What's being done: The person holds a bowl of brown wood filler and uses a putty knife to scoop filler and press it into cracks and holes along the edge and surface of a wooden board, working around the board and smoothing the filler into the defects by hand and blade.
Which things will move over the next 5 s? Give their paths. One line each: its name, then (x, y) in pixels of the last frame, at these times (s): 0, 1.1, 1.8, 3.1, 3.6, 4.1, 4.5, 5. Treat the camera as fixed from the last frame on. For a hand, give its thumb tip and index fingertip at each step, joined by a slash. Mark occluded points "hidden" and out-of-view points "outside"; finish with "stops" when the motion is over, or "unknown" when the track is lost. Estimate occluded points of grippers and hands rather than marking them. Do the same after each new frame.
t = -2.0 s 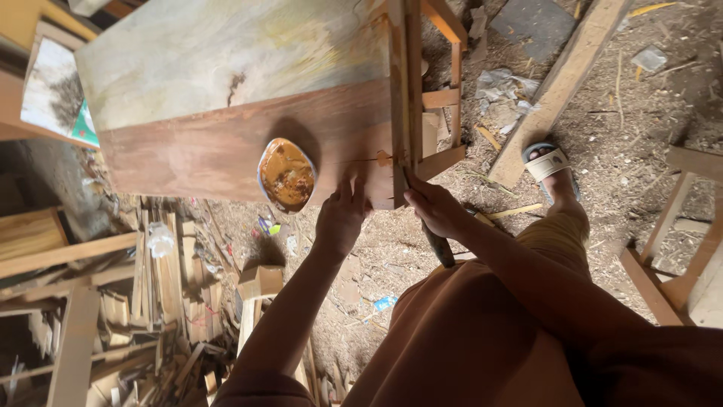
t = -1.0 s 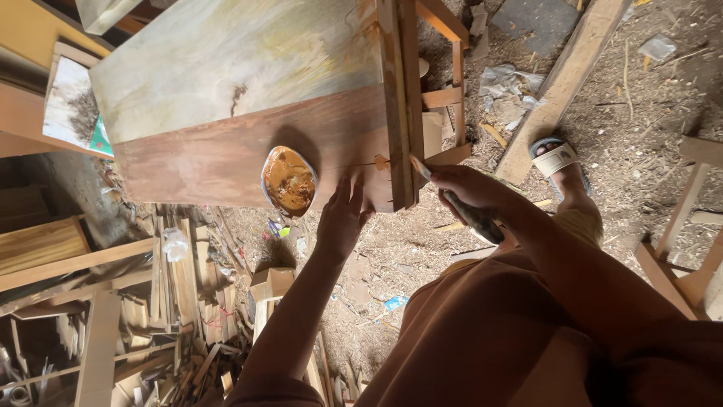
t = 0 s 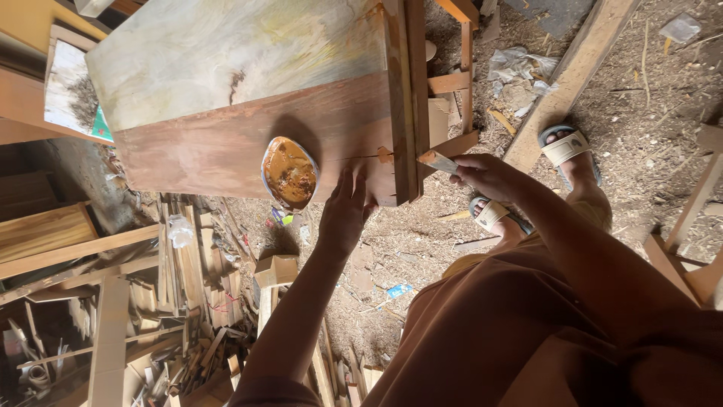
putty knife: (465, 176) (433, 203) (460, 197) (456, 188) (431, 178) (442, 160) (447, 163) (450, 180)
left hand: (377, 208)/(362, 173) (379, 163)/(368, 140) (375, 158)/(363, 137) (373, 161)/(361, 138) (373, 163)/(363, 141) (370, 160)/(359, 139) (370, 161)/(357, 139) (373, 160)/(363, 137)
right hand: (446, 165)/(436, 162) (412, 174)/(413, 143) (427, 169)/(413, 154) (422, 157)/(409, 136) (410, 156)/(411, 124) (414, 134)/(405, 112) (427, 134)/(416, 110) (419, 153)/(408, 117)

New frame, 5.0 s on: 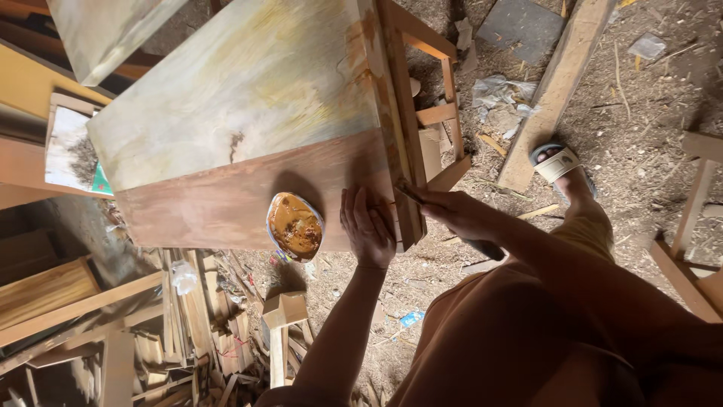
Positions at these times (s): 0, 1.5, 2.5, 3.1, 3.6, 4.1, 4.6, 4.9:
putty knife: (452, 223) (453, 210) (452, 181) (502, 206) (549, 204) (603, 202) (478, 241) (463, 246)
left hand: (374, 208)/(362, 187) (374, 208)/(360, 190) (375, 211)/(361, 190) (419, 181)/(392, 161) (433, 161)/(413, 144) (423, 174)/(399, 160) (384, 197)/(366, 182) (360, 204)/(350, 184)
right hand: (419, 198)/(404, 166) (413, 185)/(402, 164) (426, 161)/(413, 146) (473, 191)/(493, 207) (508, 141)/(522, 164) (572, 175)/(579, 204) (462, 214)/(467, 242) (444, 217)/(438, 236)

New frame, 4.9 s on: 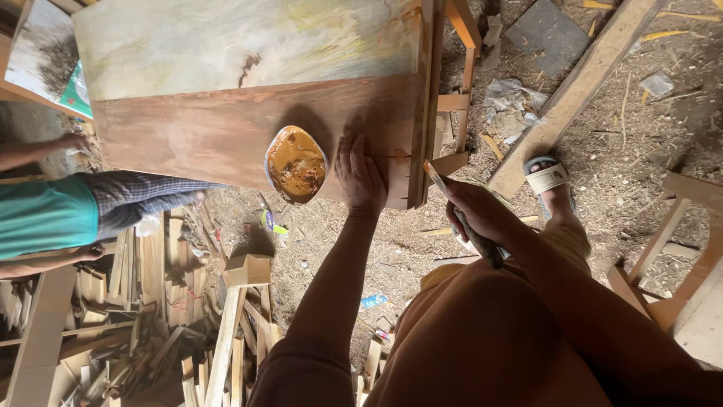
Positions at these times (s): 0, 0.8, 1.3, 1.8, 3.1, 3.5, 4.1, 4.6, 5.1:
putty knife: (463, 217) (429, 222) (460, 219) (448, 233) (443, 227) (453, 233) (460, 159) (467, 197) (458, 247)
left hand: (367, 157)/(361, 135) (380, 164)/(372, 141) (373, 161)/(366, 139) (378, 164)/(370, 141) (358, 157)/(350, 135) (359, 161)/(352, 139) (357, 161)/(350, 140) (360, 162)/(352, 139) (369, 155)/(362, 133)
right hand: (452, 184)/(440, 203) (420, 201)/(427, 169) (446, 186)/(440, 204) (424, 202)/(417, 198) (421, 197)/(412, 172) (427, 207)/(414, 186) (447, 153)/(440, 148) (453, 192)/(447, 185) (451, 213)/(442, 237)

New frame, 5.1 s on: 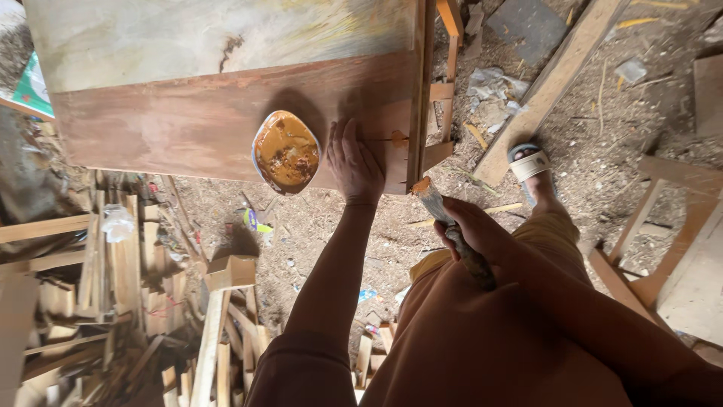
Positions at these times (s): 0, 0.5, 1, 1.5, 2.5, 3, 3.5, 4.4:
putty knife: (454, 233) (454, 221) (439, 215) (460, 217) (474, 211) (524, 207) (493, 109) (428, 59)
left hand: (360, 142)/(352, 119) (369, 210)/(364, 188) (373, 284)/(367, 267) (372, 261)/(366, 244) (385, 251)/(376, 233) (386, 249)/(374, 233) (414, 282)/(399, 272) (537, 313)/(519, 318)
right hand: (446, 199)/(437, 224) (456, 196)/(441, 197) (439, 198)/(438, 169) (447, 195)/(452, 169) (443, 190)/(453, 155) (485, 190)/(497, 165) (486, 130)/(454, 118) (445, 71)/(427, 93)

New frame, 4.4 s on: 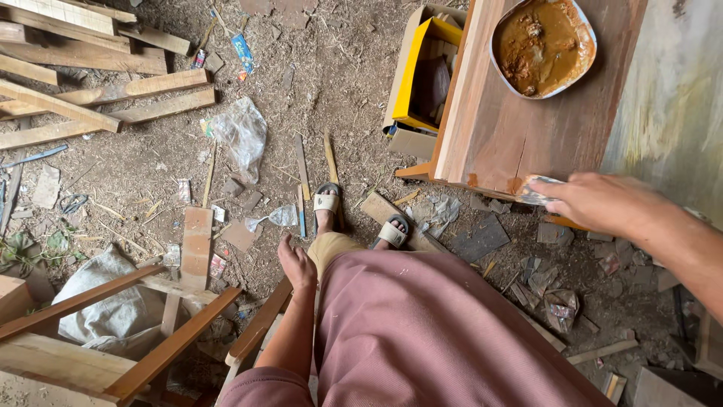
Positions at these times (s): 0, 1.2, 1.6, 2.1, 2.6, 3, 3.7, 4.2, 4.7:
putty knife: (565, 197) (456, 236) (440, 225) (448, 229) (461, 211) (467, 242) (528, 224) (547, 210) (532, 204)
left hand: (295, 241)/(286, 225) (288, 182)/(290, 164) (244, 147)/(247, 130) (258, 155)/(262, 138) (259, 163)/(261, 145) (264, 159)/(267, 141) (269, 203)/(267, 186) (290, 228)/(284, 213) (292, 223)/(286, 206)
right hand: (549, 210)/(529, 186) (447, 233)/(469, 208) (433, 208)/(464, 193) (441, 214)/(465, 198) (455, 193)/(486, 179) (455, 232)/(484, 212) (512, 234)/(508, 199) (530, 225)/(515, 199) (514, 216)/(500, 191)

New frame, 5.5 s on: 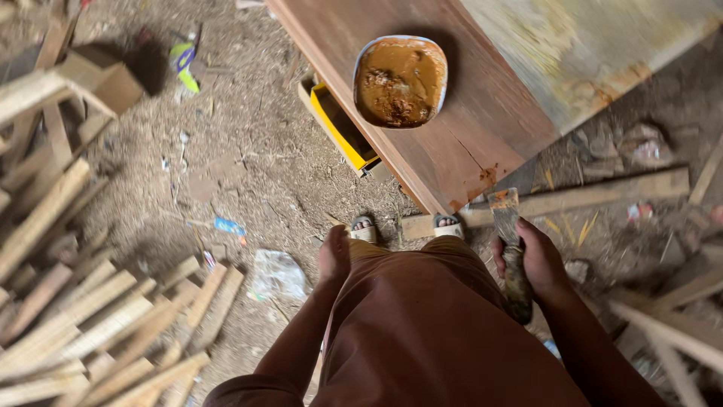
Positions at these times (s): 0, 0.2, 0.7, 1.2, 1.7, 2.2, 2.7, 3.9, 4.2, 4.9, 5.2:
putty knife: (512, 257) (480, 255) (446, 248) (478, 251) (465, 273) (495, 246) (507, 268) (512, 242) (517, 231) (554, 195) (536, 164)
left hand: (345, 231)/(347, 221) (390, 215)/(393, 209) (425, 185)/(426, 199) (428, 187)/(428, 201) (432, 187)/(431, 200) (431, 186)/(430, 199) (426, 184)/(426, 198) (435, 194)/(436, 208) (436, 196)/(436, 211) (428, 198)/(432, 205) (434, 194)/(435, 208)
right hand: (522, 222)/(500, 244) (498, 229)/(477, 240) (456, 228)/(472, 211) (472, 216)/(497, 198) (451, 235)/(468, 218) (485, 234)/(495, 205) (503, 242)/(505, 215) (497, 207)/(518, 191) (500, 194)/(517, 181) (540, 203)/(517, 172) (536, 181)/(502, 173)

